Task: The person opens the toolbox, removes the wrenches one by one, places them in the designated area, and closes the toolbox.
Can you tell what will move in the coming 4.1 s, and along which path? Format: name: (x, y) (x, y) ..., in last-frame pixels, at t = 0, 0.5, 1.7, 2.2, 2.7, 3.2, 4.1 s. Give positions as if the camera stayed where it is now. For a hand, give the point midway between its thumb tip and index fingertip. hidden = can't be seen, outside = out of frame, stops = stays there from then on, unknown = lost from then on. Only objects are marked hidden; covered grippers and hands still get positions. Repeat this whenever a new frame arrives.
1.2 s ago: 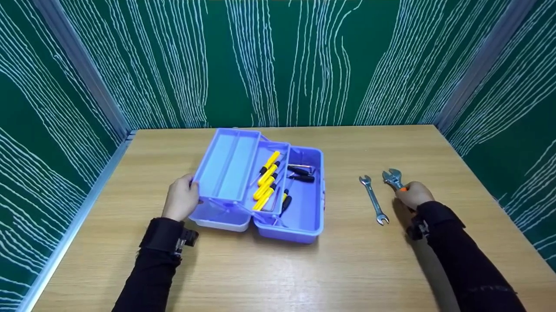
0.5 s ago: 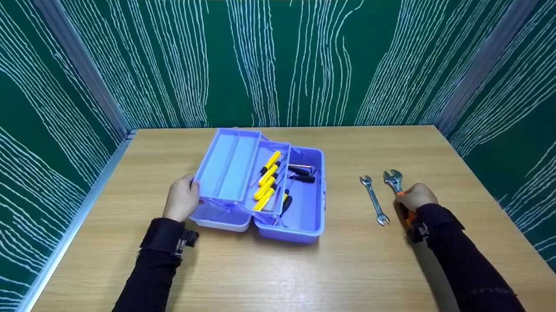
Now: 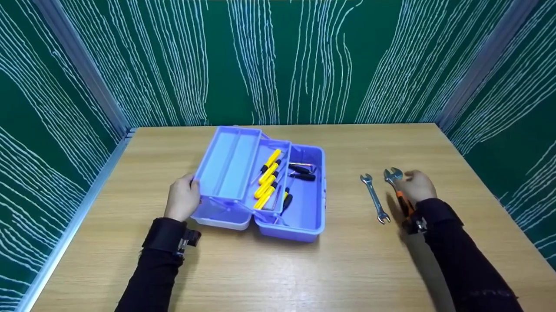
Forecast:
purple toolbox with white lid: (265, 187) (265, 187) (264, 187) (264, 188) (266, 187) (268, 185) (278, 180)
left hand: (209, 176) (210, 176) (197, 179) (212, 199) (209, 195) (209, 184) (246, 158)
right hand: (410, 175) (353, 175) (332, 183) stops

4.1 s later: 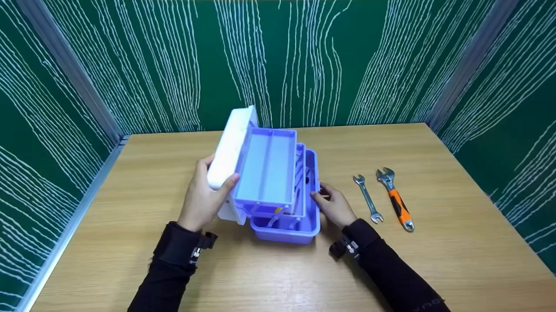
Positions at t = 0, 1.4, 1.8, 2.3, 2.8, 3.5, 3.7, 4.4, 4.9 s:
purple toolbox with white lid: (271, 183) (284, 185) stops
left hand: (238, 163) (325, 193) (328, 200) stops
right hand: (325, 186) (328, 183) (329, 183) (330, 184) (326, 190) (344, 186) (344, 182) (332, 175) (330, 180)

